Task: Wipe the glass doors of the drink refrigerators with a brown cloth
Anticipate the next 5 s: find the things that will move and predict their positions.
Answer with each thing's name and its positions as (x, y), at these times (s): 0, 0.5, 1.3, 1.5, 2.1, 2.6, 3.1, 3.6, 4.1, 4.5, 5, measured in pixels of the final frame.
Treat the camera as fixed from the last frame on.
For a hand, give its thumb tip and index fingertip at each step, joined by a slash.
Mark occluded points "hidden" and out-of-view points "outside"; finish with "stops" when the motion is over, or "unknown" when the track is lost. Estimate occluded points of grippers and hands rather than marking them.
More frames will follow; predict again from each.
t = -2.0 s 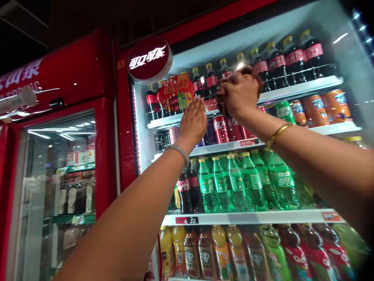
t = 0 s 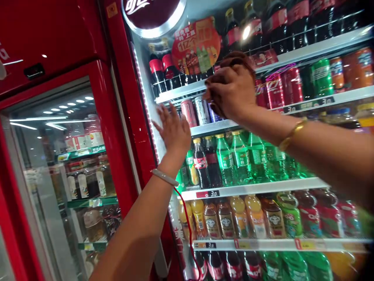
brown cloth: (232, 74) (267, 69) (285, 85) (305, 43) (296, 61) (338, 55) (357, 52) outside outside outside outside
left hand: (183, 118)/(175, 100) (225, 111)/(222, 90) (226, 110)/(221, 89) (238, 103)/(229, 81) (260, 105)/(260, 83) (322, 72)/(314, 48) (331, 89)/(339, 57) (354, 78)/(342, 51) outside outside outside
right hand: (208, 90)/(206, 87) (247, 84)/(242, 76) (270, 108)/(257, 102) (280, 63)/(278, 57) (280, 83)/(273, 73) (315, 73)/(300, 74) (337, 72)/(333, 60) (345, 77)/(333, 71) outside/(373, 67) outside outside

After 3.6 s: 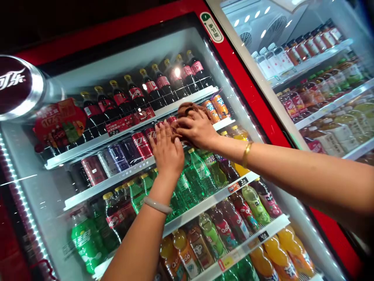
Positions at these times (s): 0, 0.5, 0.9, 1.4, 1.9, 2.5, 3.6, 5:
brown cloth: (191, 114) (213, 109) (231, 97) (238, 120) (240, 130) (250, 155) (217, 179) hidden
left hand: (178, 138)/(167, 121) (213, 129)/(205, 112) (222, 134)/(215, 115) (225, 143)/(218, 125) (226, 148)/(218, 131) (231, 160)/(227, 141) (204, 190)/(194, 170) (169, 216)/(160, 195)
right hand: (180, 134)/(176, 129) (206, 129)/(199, 123) (218, 112)/(213, 105) (228, 135)/(223, 127) (228, 143)/(222, 139) (240, 175)/(235, 170) (211, 192)/(203, 185) unknown

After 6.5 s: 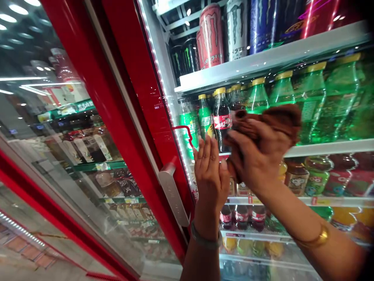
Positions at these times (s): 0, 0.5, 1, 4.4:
brown cloth: (266, 131) (261, 165) (277, 170) outside
left hand: (220, 163)/(211, 139) (216, 185)/(208, 164) (231, 194)/(226, 174) outside
right hand: (232, 151)/(228, 137) (231, 180)/(228, 170) (251, 184)/(250, 175) outside

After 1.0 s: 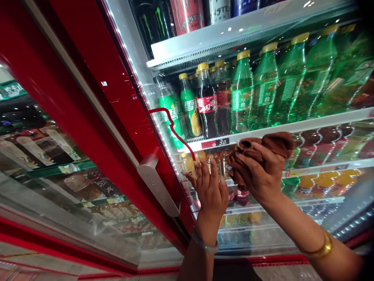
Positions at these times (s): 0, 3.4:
brown cloth: (262, 151) outside
left hand: (219, 180)/(213, 161) outside
right hand: (238, 167)/(237, 159) outside

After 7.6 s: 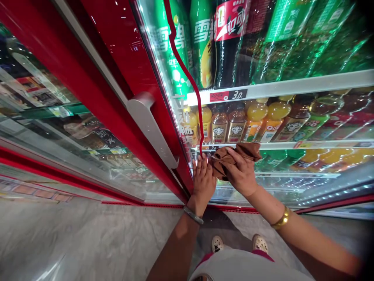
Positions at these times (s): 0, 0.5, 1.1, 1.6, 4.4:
brown cloth: (235, 158) (231, 163) (228, 171) (238, 174) (370, 178)
left hand: (210, 173)/(210, 158) (211, 179)/(210, 168) (217, 179)/(215, 171) (229, 181)/(224, 170) (321, 178)/(353, 172)
right hand: (227, 166)/(220, 162) (226, 172)/(218, 169) (225, 177)/(218, 175) (239, 180)/(232, 179) (340, 177)/outside

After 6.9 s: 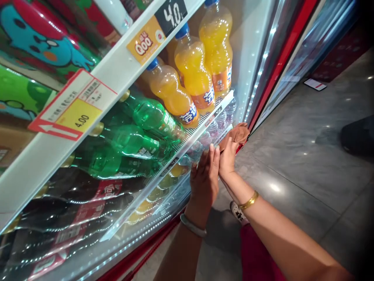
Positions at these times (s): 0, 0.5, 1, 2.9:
brown cloth: hidden (220, 149) (188, 172) hidden
left hand: (213, 168)/(218, 149) (196, 190)/(194, 176) (173, 219)/(156, 211) outside

